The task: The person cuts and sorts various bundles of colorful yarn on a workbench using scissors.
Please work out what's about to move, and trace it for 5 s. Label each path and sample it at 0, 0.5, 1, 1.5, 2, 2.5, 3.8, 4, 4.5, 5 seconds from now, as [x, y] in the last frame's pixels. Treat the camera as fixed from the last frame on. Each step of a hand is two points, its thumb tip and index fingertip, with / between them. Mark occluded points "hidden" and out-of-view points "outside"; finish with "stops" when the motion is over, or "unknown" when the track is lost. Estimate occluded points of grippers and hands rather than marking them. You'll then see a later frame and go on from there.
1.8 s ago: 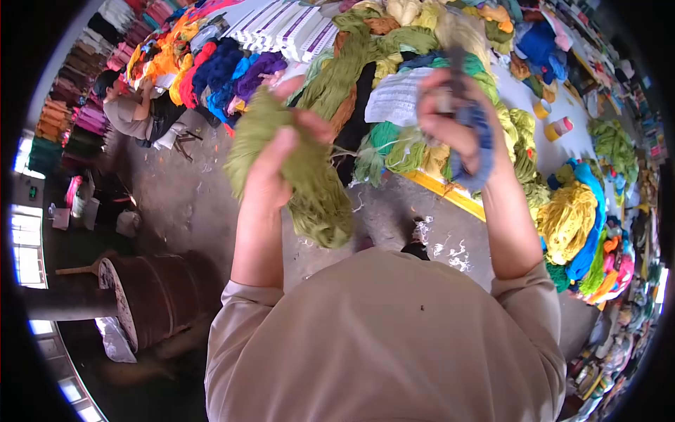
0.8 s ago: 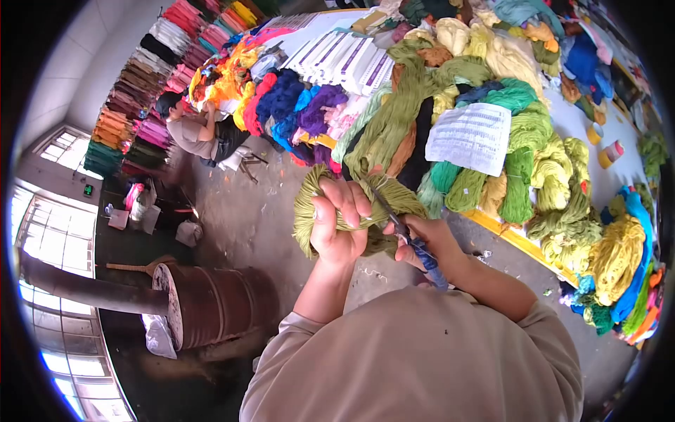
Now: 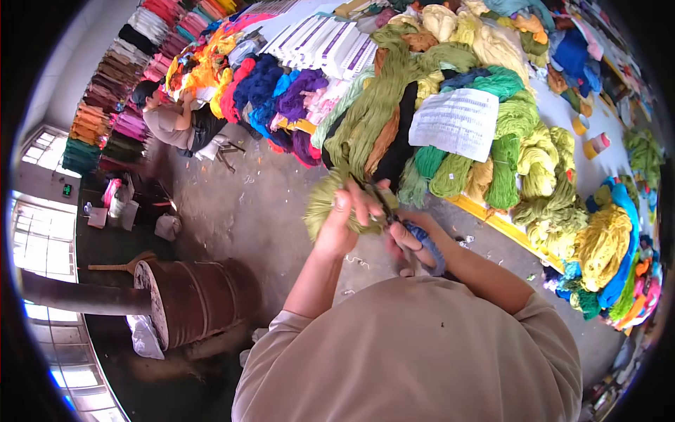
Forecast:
large scissors with blue-wrapped handle: [397, 224] [397, 222] [423, 197] [449, 199] [404, 233] [404, 234] [421, 217] [428, 212] [407, 217] [500, 221]
olive green yarn hank: [340, 206] [343, 210] [368, 204] [336, 197] [343, 194] [360, 200] [365, 212] [370, 216] [380, 211] [343, 208]
left hand: [336, 194]/[361, 206] [338, 190]/[359, 202] [426, 223]/[401, 153] [267, 181]/[316, 134] [285, 176]/[329, 143] [307, 176]/[356, 150] [322, 182]/[372, 162] [328, 181]/[383, 166] [362, 175]/[405, 167] [386, 210]/[405, 184]
right hand: [391, 227]/[384, 235] [393, 222]/[390, 241] [398, 246]/[400, 163] [429, 227]/[430, 183] [398, 261]/[390, 241] [401, 255]/[383, 238] [395, 257]/[397, 219] [395, 218]/[393, 185] [408, 222]/[393, 205] [469, 234]/[483, 188]

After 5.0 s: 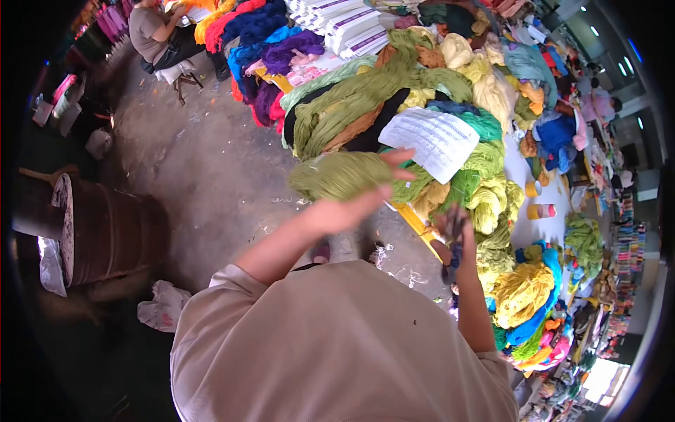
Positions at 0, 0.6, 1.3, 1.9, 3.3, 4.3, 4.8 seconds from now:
large scissors with blue-wrapped handle: [455, 241] [484, 222] [387, 225] [442, 232] [499, 267] stops
olive green yarn hank: [343, 176] [359, 166] [330, 159] [373, 181] [405, 189] [447, 72] [444, 82]
left hand: [393, 195]/[412, 177] [299, 192]/[307, 105] [292, 126]/[331, 115] [397, 179]/[397, 165] [450, 156]/[452, 177] [347, 84]/[343, 77] [377, 105]/[374, 89]
right hand: [429, 242]/[454, 207] [450, 245]/[454, 192] [365, 261]/[364, 243] [395, 275]/[393, 249] [487, 206]/[491, 172] [510, 67]/[513, 51] [483, 239]/[494, 252]

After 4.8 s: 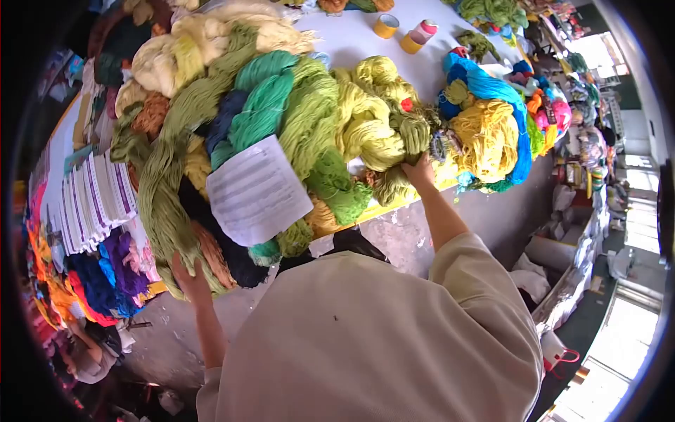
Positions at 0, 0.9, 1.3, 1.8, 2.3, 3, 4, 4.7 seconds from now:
large scissors with blue-wrapped handle: [441, 131] [410, 149] [416, 154] [457, 150] [447, 177] [420, 216] [418, 201] [437, 196]
khaki olive yarn hank: [411, 135] [396, 145] outside [182, 248] stops
printed paper sheet: [257, 192] [257, 192] [257, 192] [257, 192] [261, 192] [274, 133] stops
left hand: [196, 259]/[177, 251] [372, 162]/[401, 106] unknown
right hand: [401, 163]/[423, 154] [423, 161]/[444, 138] [423, 156]/[435, 138] [449, 167]/[458, 148] [439, 194]/[424, 171] [426, 220]/[405, 203] [421, 202]/[403, 187] [466, 199]/[446, 181]

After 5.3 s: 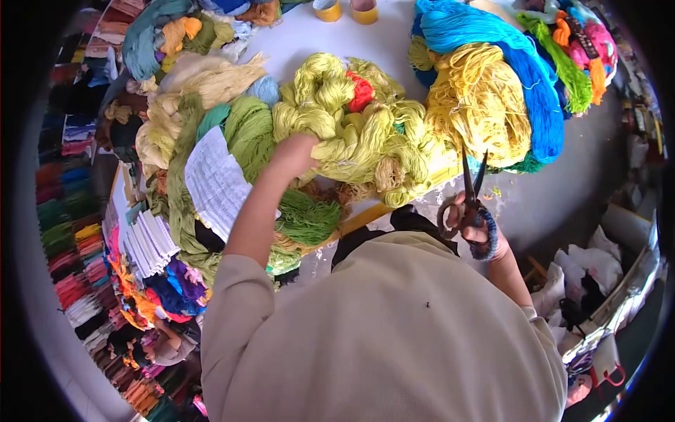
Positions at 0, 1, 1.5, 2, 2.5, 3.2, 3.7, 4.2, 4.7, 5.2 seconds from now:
large scissors with blue-wrapped handle: [470, 203] [278, 12] [83, 355] [164, 377] [220, 392] [251, 391] [235, 397] [221, 403] [218, 406] [232, 405]
yellow-green yarn hank: [332, 137] [45, 211] [165, 396] [218, 398] [231, 406] [236, 398] [239, 385] [235, 387] [231, 392] [232, 386]
right hand: [466, 236]/[457, 200] [227, 115]/[236, 1] [85, 363]/[70, 342] [174, 382]/[156, 377] [235, 395]/[218, 391] [264, 398]/[257, 390] [249, 405]/[234, 394] [228, 416]/[225, 393] [226, 406]/[210, 400] [238, 410]/[227, 400]

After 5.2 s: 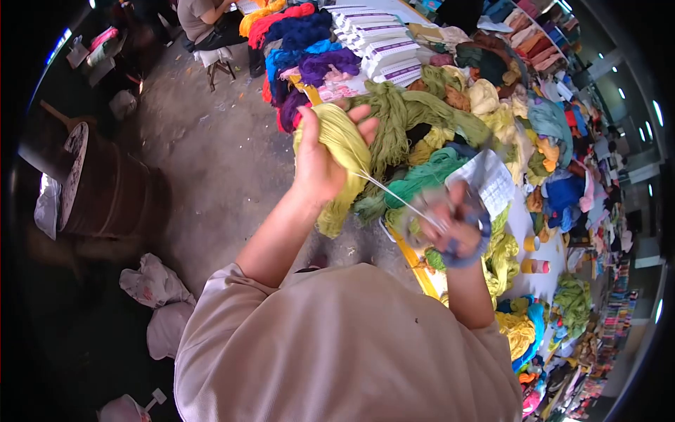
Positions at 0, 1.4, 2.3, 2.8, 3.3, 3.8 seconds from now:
large scissors with blue-wrapped handle: [456, 219] [454, 219] [437, 233] [418, 241] [430, 231] [424, 225]
yellow-green yarn hank: [340, 156] [385, 180] [379, 172] [371, 174] [383, 195] [388, 177]
left hand: [296, 107]/[348, 102] [431, 205]/[429, 147] [336, 113]/[407, 107] [325, 118]/[398, 110] [354, 136]/[416, 141] [370, 133]/[404, 137]
right hand: [451, 230]/[457, 208] [440, 232]/[451, 184] [441, 234]/[421, 227] [420, 242]/[400, 242] [434, 246]/[412, 223] [421, 227]/[426, 203]

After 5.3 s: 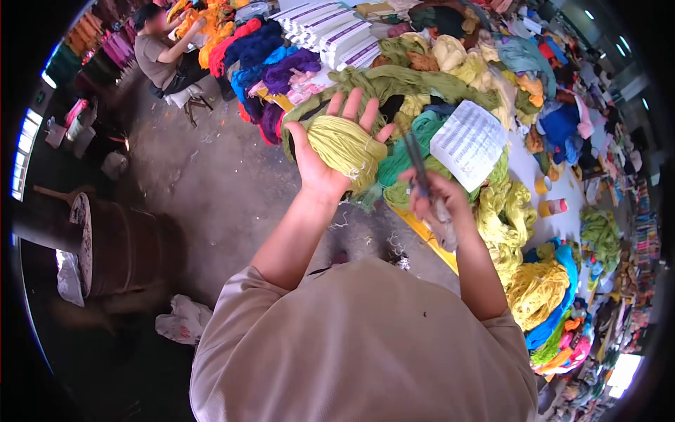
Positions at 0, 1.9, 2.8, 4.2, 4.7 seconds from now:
large scissors with blue-wrapped handle: [425, 188] [453, 191] [388, 214] [464, 209] [467, 189]
yellow-green yarn hank: [346, 150] [360, 177] [313, 167] [343, 175] [351, 177]
left hand: [283, 122]/[341, 90] [393, 225]/[403, 149] [260, 140]/[343, 111] [408, 197]/[402, 130] [295, 212]/[307, 98]
right hand: [420, 186]/[403, 176] [414, 218]/[432, 156] [385, 225]/[369, 215] [427, 220]/[446, 183] [438, 199]/[449, 148]

